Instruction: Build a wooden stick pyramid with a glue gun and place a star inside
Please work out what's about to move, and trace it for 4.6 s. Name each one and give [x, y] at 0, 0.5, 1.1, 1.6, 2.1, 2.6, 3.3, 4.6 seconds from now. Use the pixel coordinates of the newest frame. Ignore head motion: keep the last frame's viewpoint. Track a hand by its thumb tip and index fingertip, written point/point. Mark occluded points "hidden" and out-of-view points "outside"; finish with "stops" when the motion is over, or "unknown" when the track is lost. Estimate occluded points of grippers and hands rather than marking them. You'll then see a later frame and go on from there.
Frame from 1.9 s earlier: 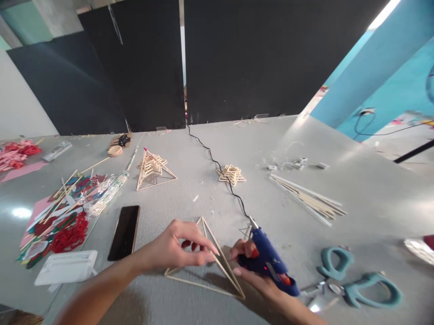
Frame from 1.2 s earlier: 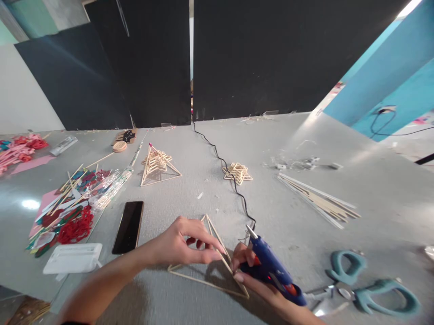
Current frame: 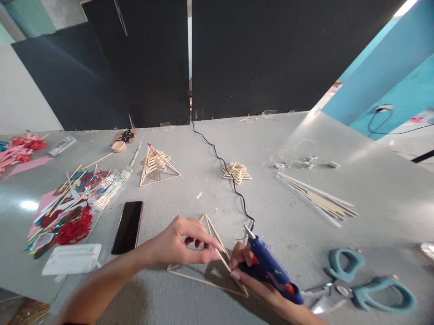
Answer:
left hand: [217, 258]/[224, 253] [217, 257]/[224, 251] [217, 256]/[225, 250] [219, 261]/[228, 246] [221, 263]/[230, 243] [208, 287]/[216, 274] [227, 270]/[227, 267] [230, 269]/[232, 270]

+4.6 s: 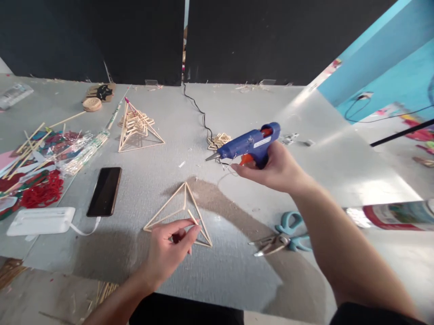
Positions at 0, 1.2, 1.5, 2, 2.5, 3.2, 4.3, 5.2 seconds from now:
blue hot glue gun: hidden [213, 167] [213, 166] [212, 167] [214, 168] [214, 166] [225, 176] [221, 177]
empty wooden stick pyramid frame: [182, 218] [177, 209] [176, 209] [176, 210] [176, 210] [175, 209] [178, 219] [176, 218]
left hand: [198, 227]/[200, 227] [199, 227]/[202, 226] [200, 227]/[203, 226] [200, 228]/[203, 227] [200, 227]/[203, 228] [200, 227]/[202, 226] [199, 234]/[200, 228] [176, 221]/[190, 201]

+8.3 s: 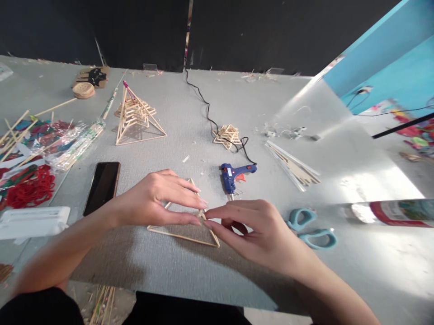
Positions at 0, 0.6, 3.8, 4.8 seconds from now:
empty wooden stick pyramid frame: [188, 218] [187, 217] [201, 194] [189, 205]
left hand: [198, 224]/[208, 214] [198, 223]/[208, 216] [177, 189]/[181, 192] [194, 215]/[203, 207]

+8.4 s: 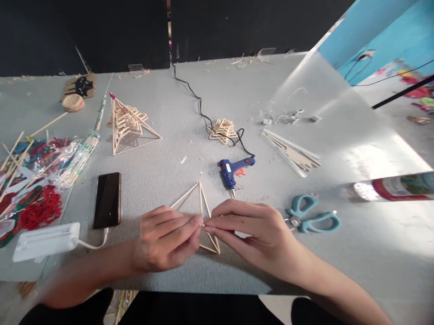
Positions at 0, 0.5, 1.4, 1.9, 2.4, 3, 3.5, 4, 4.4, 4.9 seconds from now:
blue hot glue gun: [231, 170] [231, 170] [231, 170] [231, 170] [231, 170] [229, 176] [227, 171] [225, 171] [226, 171] [263, 139]
empty wooden stick pyramid frame: [196, 218] [196, 220] [196, 225] [198, 225] [201, 228] [211, 241] [209, 281] [220, 252] [191, 240] [199, 222]
left hand: [195, 226]/[204, 219] [195, 225]/[206, 220] [197, 229]/[206, 226] [199, 232]/[206, 230] [197, 231]/[207, 228] [194, 237]/[206, 232] [181, 230]/[197, 226] [187, 230]/[198, 226] [202, 249]/[221, 249] [190, 230]/[204, 229]
right hand: [212, 229]/[202, 230] [213, 228]/[203, 230] [204, 235]/[217, 235] [199, 237]/[212, 236] [260, 183]/[249, 179] [238, 175]/[227, 165] [232, 171]/[229, 159] [231, 172]/[229, 165] [231, 172]/[229, 166] [257, 152]/[253, 139]

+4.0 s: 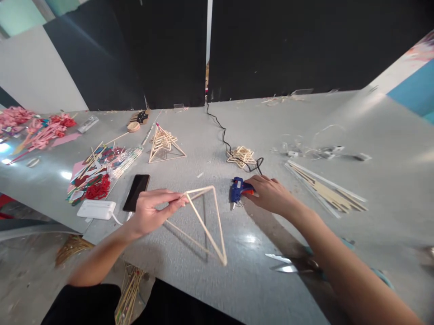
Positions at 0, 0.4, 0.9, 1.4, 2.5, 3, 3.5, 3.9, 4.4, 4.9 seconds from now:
blue hot glue gun: [239, 190] [239, 189] [263, 162] [238, 166] [242, 164] [245, 164] [245, 167] [252, 171] [243, 166] [244, 165]
empty wooden stick pyramid frame: [199, 221] [177, 193] [189, 197] [201, 199] [197, 198] stops
left hand: [182, 203]/[188, 200] [183, 204]/[189, 197] [183, 202]/[190, 200] [195, 203]/[201, 197] [196, 202]/[199, 199] stops
right hand: [244, 192]/[244, 186] [243, 192]/[244, 186] [258, 172]/[258, 161] [231, 168]/[228, 158] [227, 174]/[228, 159] [228, 175]/[228, 157] [225, 178]/[227, 158] [228, 175]/[238, 155] [225, 179]/[227, 157] [227, 179]/[229, 156]

